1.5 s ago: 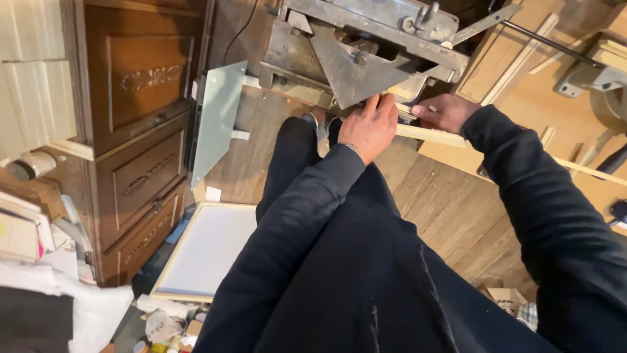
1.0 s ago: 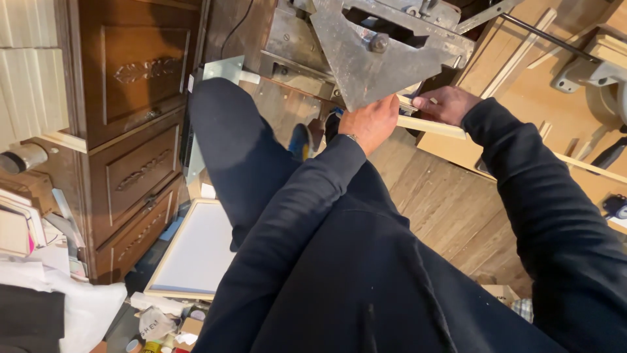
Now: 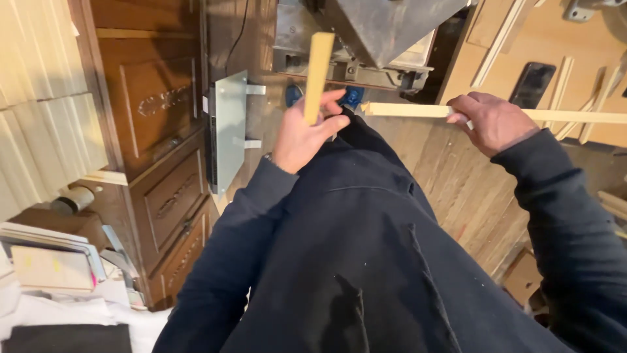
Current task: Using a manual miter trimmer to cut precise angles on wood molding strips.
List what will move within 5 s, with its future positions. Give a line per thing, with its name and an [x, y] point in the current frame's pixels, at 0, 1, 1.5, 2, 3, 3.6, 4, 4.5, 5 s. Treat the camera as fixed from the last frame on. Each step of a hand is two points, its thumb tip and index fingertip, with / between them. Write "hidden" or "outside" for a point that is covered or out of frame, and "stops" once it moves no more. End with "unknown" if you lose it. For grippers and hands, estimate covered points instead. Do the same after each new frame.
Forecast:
long wood molding strip: [534, 115] [460, 153] [468, 154] [411, 97] [494, 48] [486, 49] [445, 41] [386, 39] [356, 47]
short wood molding strip: [317, 78] [285, 91] [334, 160] [261, 53] [251, 15] [296, 30] [295, 28] [255, 25] [251, 30]
small pale wood piece: [469, 125] [413, 156] [406, 155] [436, 115] [424, 63] [421, 61] [342, 102] [288, 53] [286, 56]
left hand: [343, 118]/[340, 92] [304, 135]/[310, 124] [302, 139]/[300, 130] [236, 58]/[240, 52] [242, 33]/[228, 1] [243, 27]/[253, 22] [246, 29]/[255, 20] [218, 26]/outside [199, 33]/[192, 19]
right hand: [452, 120]/[455, 110] [395, 149]/[402, 139] [391, 150]/[397, 141] [425, 109]/[430, 98] [428, 68]/[414, 46] [424, 60]/[415, 48] [351, 90]/[339, 60] [292, 58]/[276, 24] [289, 58]/[273, 32]

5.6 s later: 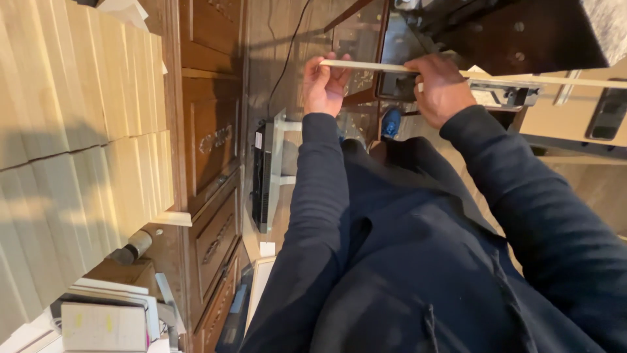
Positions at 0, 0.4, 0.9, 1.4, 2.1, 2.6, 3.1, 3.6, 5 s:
long wood molding strip: [490, 77] [485, 78] [480, 75] [498, 69] [606, 57] [616, 56] [616, 58] [603, 61] [608, 64]
short wood molding strip: [377, 67] [379, 66] [376, 65] [387, 62] [381, 55] [409, 57] [412, 62] stops
small pale wood piece: [420, 87] [421, 86] [422, 85] [424, 86] [428, 77] [424, 27] hidden hidden hidden
left hand: [323, 69]/[319, 61] [323, 68]/[321, 60] [321, 67]/[319, 59] [353, 78]/[356, 73] [424, 80]/[429, 70] [411, 35]/[422, 22] [415, 48]/[415, 46] [409, 56]/[412, 53] [419, 59]/[413, 58]
right hand: [418, 83]/[410, 65] [419, 85]/[410, 67] [418, 84]/[408, 63] [419, 86]/[430, 41] [421, 92]/[433, 40] [432, 88]/[425, 55] [436, 86]/[429, 55] [460, 105]/[461, 77] [580, 73]/[571, 62]

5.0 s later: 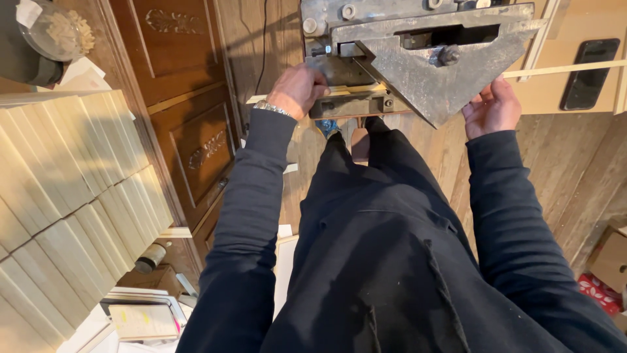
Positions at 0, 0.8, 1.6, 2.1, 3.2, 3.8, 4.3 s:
long wood molding strip: [509, 75] [502, 74] [495, 81] [434, 80] [437, 79] [460, 81] [477, 72]
short wood molding strip: [323, 92] [332, 90] [293, 94] [301, 86] [301, 81] [314, 91] [342, 85]
left hand: [327, 91]/[323, 88] [331, 90]/[328, 87] [331, 90]/[332, 76] [339, 82]/[341, 79] [340, 75]/[340, 71] [341, 80]/[345, 77] [346, 81]/[343, 77]
right hand: [498, 75]/[487, 66] [484, 78]/[481, 81] [481, 75]/[482, 84] [490, 66]/[484, 79] [489, 66]/[476, 74] [480, 70]/[480, 77] [490, 64]/[485, 73]

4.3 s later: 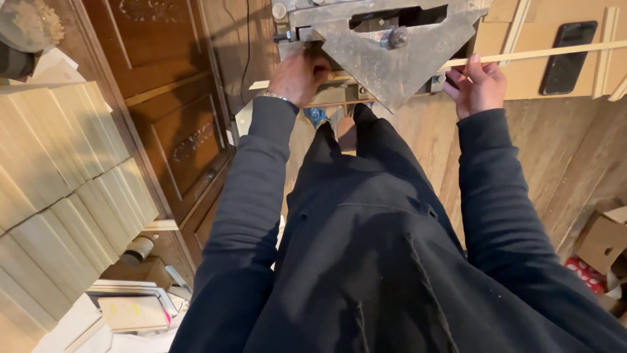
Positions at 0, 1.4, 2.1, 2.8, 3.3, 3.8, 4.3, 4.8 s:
long wood molding strip: [460, 62] [501, 56] [498, 55] [490, 58] [483, 58] [483, 55] stops
short wood molding strip: [323, 78] [262, 86] [261, 83] [262, 84] [260, 84] stops
left hand: [327, 74]/[324, 71] [328, 75]/[324, 57] [330, 75]/[323, 62] [332, 73]/[328, 54] [330, 73]/[327, 59] [330, 71]/[326, 60] [331, 75]/[323, 55] [330, 81]/[324, 70]
right hand: [475, 53]/[470, 62] [429, 51]/[430, 43] [426, 57]/[431, 52] [407, 70]/[413, 55] [405, 65]/[407, 54] [413, 55]/[414, 52] [411, 58]/[413, 54] [415, 69]/[416, 56]

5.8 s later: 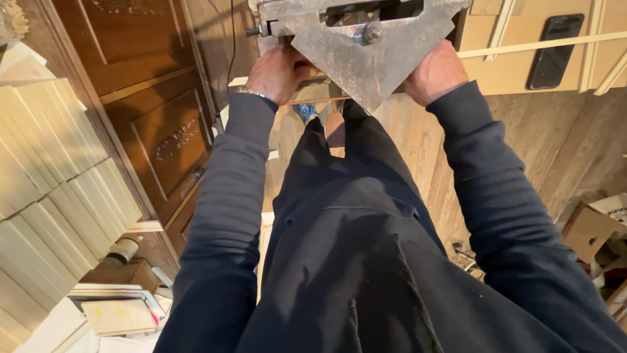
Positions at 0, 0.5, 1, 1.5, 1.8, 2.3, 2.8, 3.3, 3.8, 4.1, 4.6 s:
long wood molding strip: [470, 54] [468, 53] [466, 53] [463, 52] [461, 54] [462, 55] [462, 53] [465, 53] [481, 49] [348, 67] [345, 66]
right hand: [399, 66]/[394, 49] [401, 68]/[396, 49] [401, 70]/[390, 54] [394, 73]/[386, 53] [399, 71]/[387, 54] [398, 73]/[389, 57] [397, 73]/[387, 55] [389, 71]/[390, 56] [399, 77]/[403, 49] [405, 78]/[407, 64] [395, 67]/[395, 58]

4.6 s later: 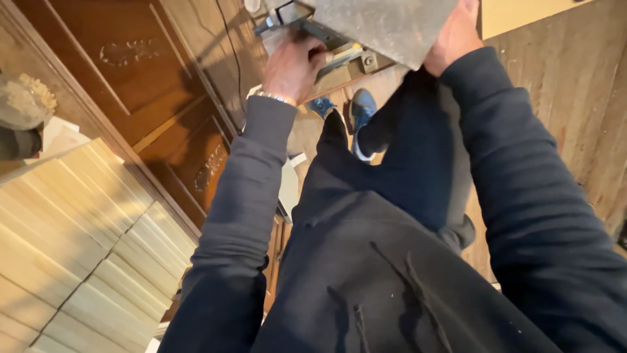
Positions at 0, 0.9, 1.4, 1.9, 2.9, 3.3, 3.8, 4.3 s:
long wood molding strip: [355, 48] outside [411, 25] [411, 24] [406, 26] stops

